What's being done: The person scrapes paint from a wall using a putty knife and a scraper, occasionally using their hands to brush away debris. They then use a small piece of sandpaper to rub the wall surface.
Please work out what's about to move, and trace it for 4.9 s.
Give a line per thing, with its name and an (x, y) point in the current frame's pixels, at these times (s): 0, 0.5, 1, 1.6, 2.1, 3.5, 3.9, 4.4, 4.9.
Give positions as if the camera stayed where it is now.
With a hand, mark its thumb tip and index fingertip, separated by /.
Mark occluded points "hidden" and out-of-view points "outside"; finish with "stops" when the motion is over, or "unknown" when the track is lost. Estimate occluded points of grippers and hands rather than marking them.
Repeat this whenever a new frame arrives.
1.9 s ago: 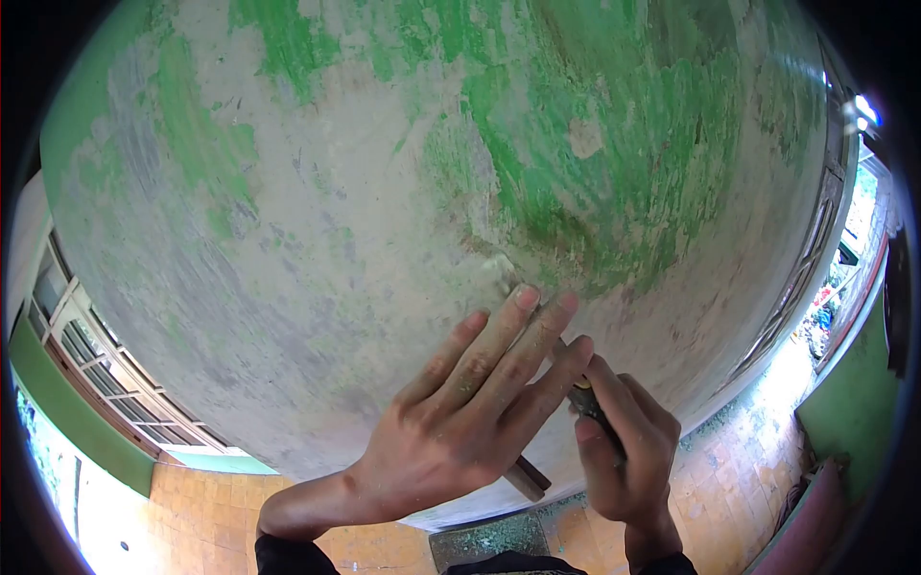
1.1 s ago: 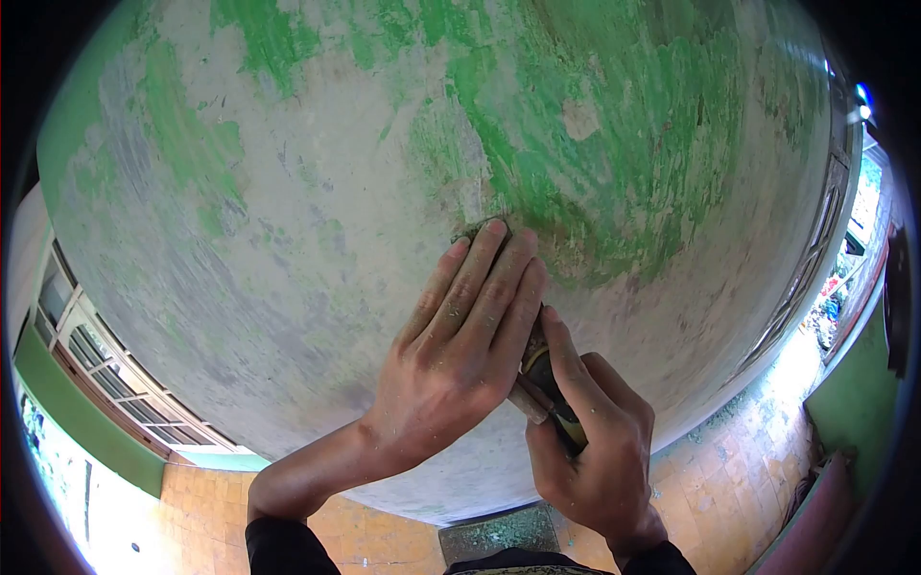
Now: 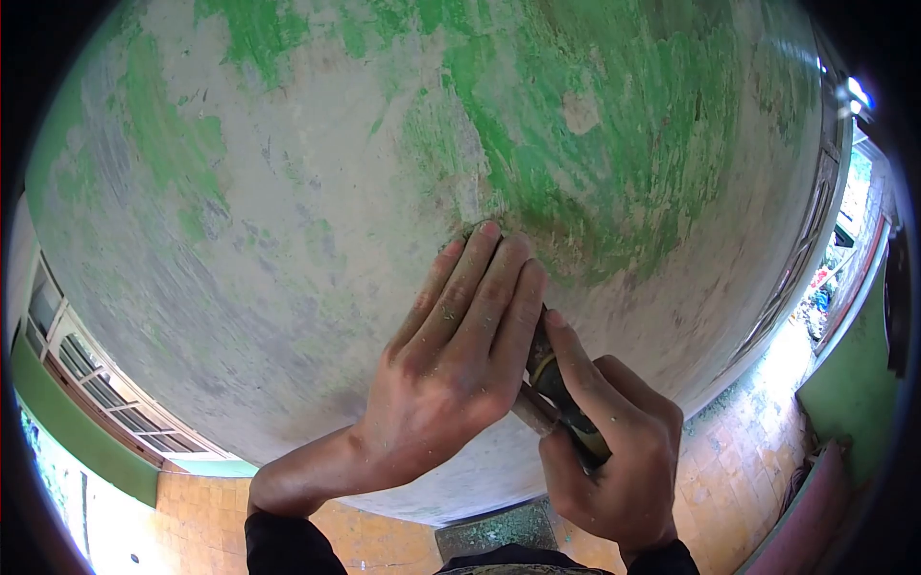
putty knife with black and yellow handle: (540, 356) (530, 331) (539, 319) (547, 339) (554, 348) (564, 389) (556, 377) (546, 378) (544, 384)
small rolled piece of sandpaper: (531, 408) (525, 385) (533, 378) (541, 391) (546, 396) (558, 420) (552, 409) (546, 411) (541, 417)
left hand: (506, 331)/(528, 263) (496, 298)/(520, 233) (503, 298)/(526, 226) (506, 316)/(538, 246) (519, 327)/(550, 268) (534, 357)/(558, 301) (534, 329)/(555, 272) (518, 343)/(536, 291) (528, 345)/(545, 297)
right hand: (556, 427)/(552, 313) (555, 410)/(551, 302) (554, 403)/(553, 282) (560, 410)/(562, 312) (566, 416)/(571, 310) (576, 433)/(572, 349) (567, 413)/(565, 333) (560, 417)/(552, 339) (559, 427)/(554, 344)

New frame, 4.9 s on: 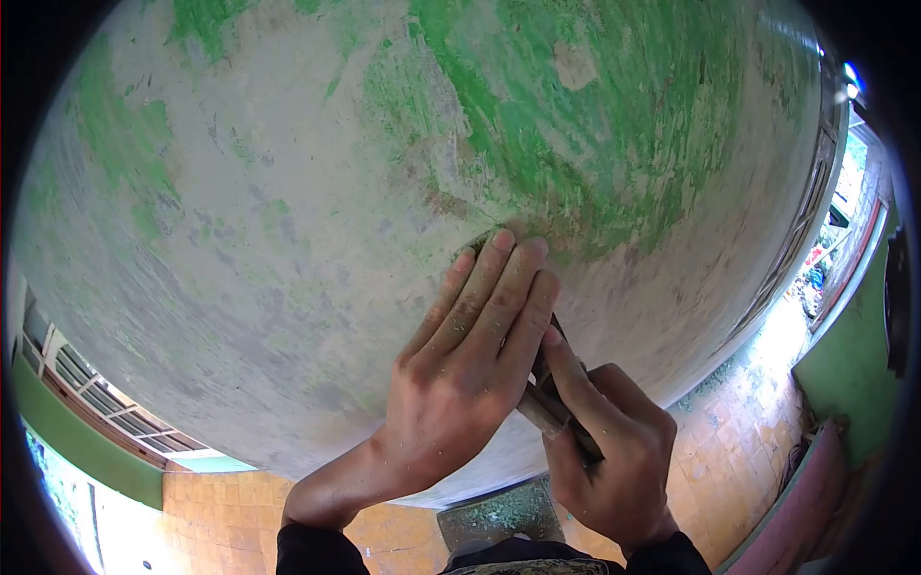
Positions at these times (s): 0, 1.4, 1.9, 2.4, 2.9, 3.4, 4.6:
putty knife with black and yellow handle: (541, 374) (567, 365) (496, 430) (434, 476) (388, 506) (229, 448) (68, 336)
small rolled piece of sandpaper: (540, 410) (562, 471) (384, 501) (302, 499) (261, 493) (171, 495) (91, 372)
left hand: (522, 330)/(540, 276) (539, 419)/(576, 360) unknown
right hand: (559, 419)/(552, 330) (564, 399)/(580, 344) unknown

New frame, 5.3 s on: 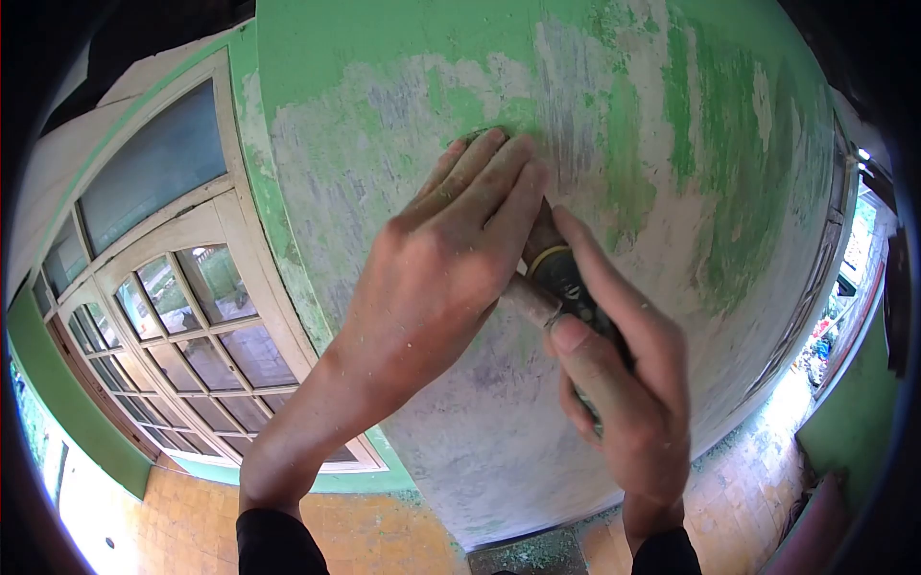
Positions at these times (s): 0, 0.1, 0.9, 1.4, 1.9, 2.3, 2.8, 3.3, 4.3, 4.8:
putty knife with black and yellow handle: (548, 254) (543, 281) (562, 267) (555, 252) (526, 239) (512, 284) (515, 258) (532, 225) (560, 167) (562, 162)
small rolled piece of sandpaper: (528, 299) (526, 325) (544, 308) (539, 293) (514, 281) (502, 330) (502, 298) (524, 263) (550, 196) (547, 135)
left hand: (502, 239)/(544, 166) (500, 244)/(545, 175) (521, 235)/(568, 165) (507, 233)/(555, 161) (482, 234)/(524, 156) (466, 250)/(513, 174) (468, 238)/(520, 161) (482, 220)/(532, 146) (487, 169)/(542, 105) (469, 126)/(537, 62)
right hand: (566, 331)/(562, 229) (563, 338)/(564, 233) (590, 328)/(584, 224) (583, 315)/(568, 214) (558, 324)/(540, 222) (537, 331)/(525, 231) (537, 331)/(529, 228) (565, 301)/(541, 207) (592, 243)/(560, 161) (592, 188)/(550, 108)

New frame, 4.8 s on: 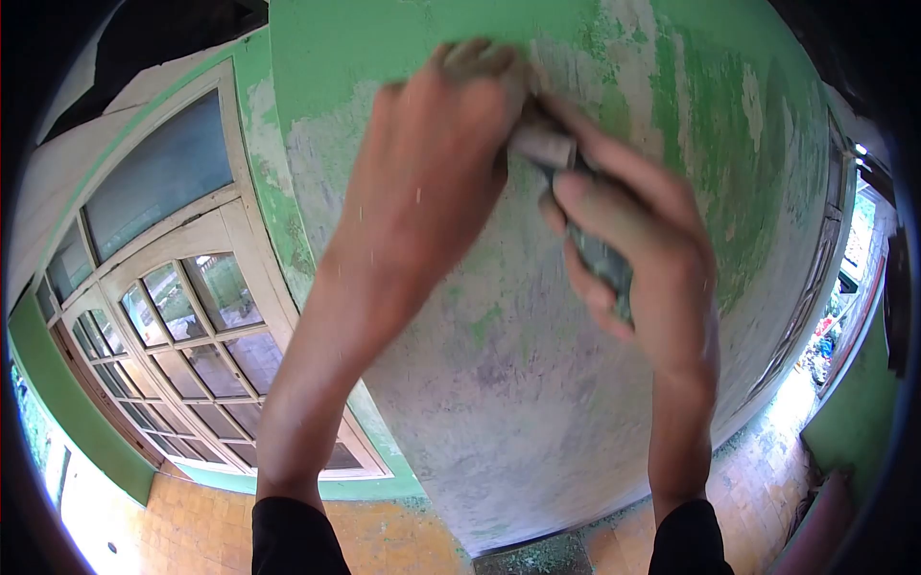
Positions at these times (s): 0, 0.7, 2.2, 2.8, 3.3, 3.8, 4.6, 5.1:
putty knife with black and yellow handle: (554, 170) (578, 173) hidden hidden (490, 504) (528, 91) (491, 31) outside
small rolled piece of sandpaper: (541, 145) (575, 147) hidden hidden (373, 515) (441, 209) (474, 67) (469, 19)
left hand: (470, 139)/(531, 78) (515, 127)/(536, 115) unknown
right hand: (579, 192)/(543, 120) (608, 190)/(570, 130) unknown

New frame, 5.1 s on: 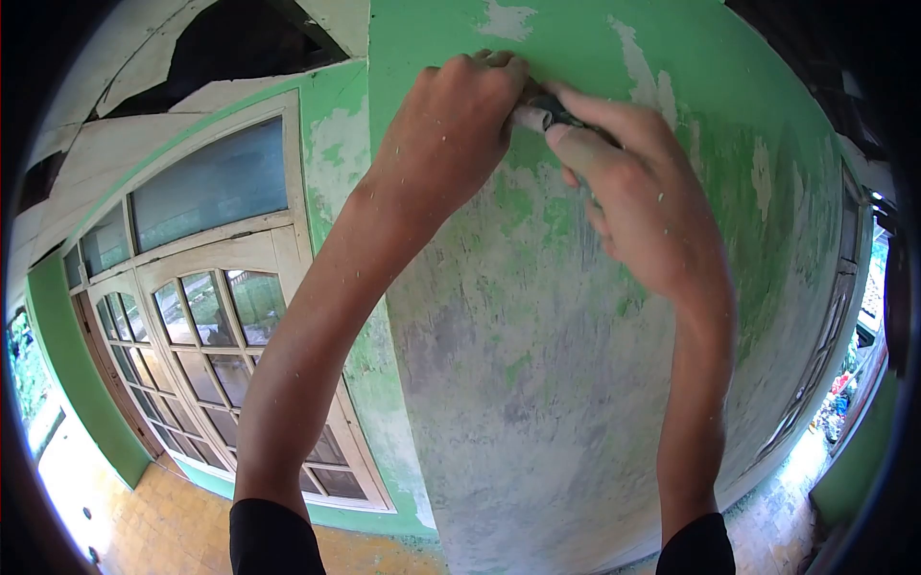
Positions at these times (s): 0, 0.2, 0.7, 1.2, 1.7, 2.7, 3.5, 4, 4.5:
putty knife with black and yellow handle: (547, 106) (547, 108) (550, 146) (556, 136) (564, 92) (560, 163) (548, 119) (543, 114) (531, 136)
small rolled piece of sandpaper: (530, 118) (528, 122) (535, 165) (541, 151) (541, 94) (541, 175) (528, 125) (525, 118) (514, 148)
left hand: (487, 113)/(523, 76) (488, 106)/(525, 70) (500, 117)/(544, 84) (506, 121)/(547, 90) (501, 94)/(537, 67) (506, 133)/(549, 94) (495, 119)/(522, 106) (467, 115)/(512, 78) (469, 118)/(513, 80)
right hand: (556, 141)/(548, 118) (560, 133)/(555, 103) (563, 155)/(556, 114) (588, 167)/(571, 168) (578, 132)/(566, 129) (583, 191)/(572, 189) (563, 162)/(560, 141) (573, 146)/(569, 145) (559, 150)/(553, 138)

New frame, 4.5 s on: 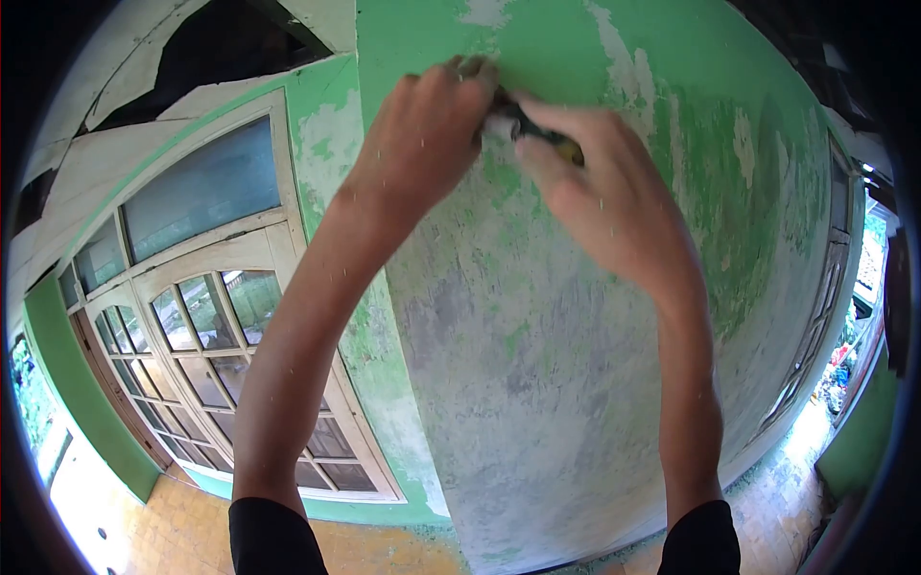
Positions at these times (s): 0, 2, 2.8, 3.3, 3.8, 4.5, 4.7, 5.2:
putty knife with black and yellow handle: (514, 114) (643, 516) (658, 158) (670, 132) (672, 143) (674, 130) (670, 129) (670, 147)
small rolled piece of sandpaper: (499, 126) hidden (630, 173) (643, 123) (647, 138) (649, 125) (647, 125) (652, 139)
left hand: (455, 101)/(495, 63) (425, 533)/(432, 532) (599, 148)/(647, 100) (610, 113)/(630, 88) (618, 120)/(626, 98) (619, 124)/(623, 102) (622, 124)/(625, 97) (618, 110)/(629, 93)
right hand: (540, 123)/(535, 114) (638, 518)/(662, 498) (662, 181)/(660, 126) (681, 142)/(657, 125) (682, 144)/(653, 101) (686, 150)/(656, 100) (682, 145)/(652, 90) (675, 150)/(646, 93)

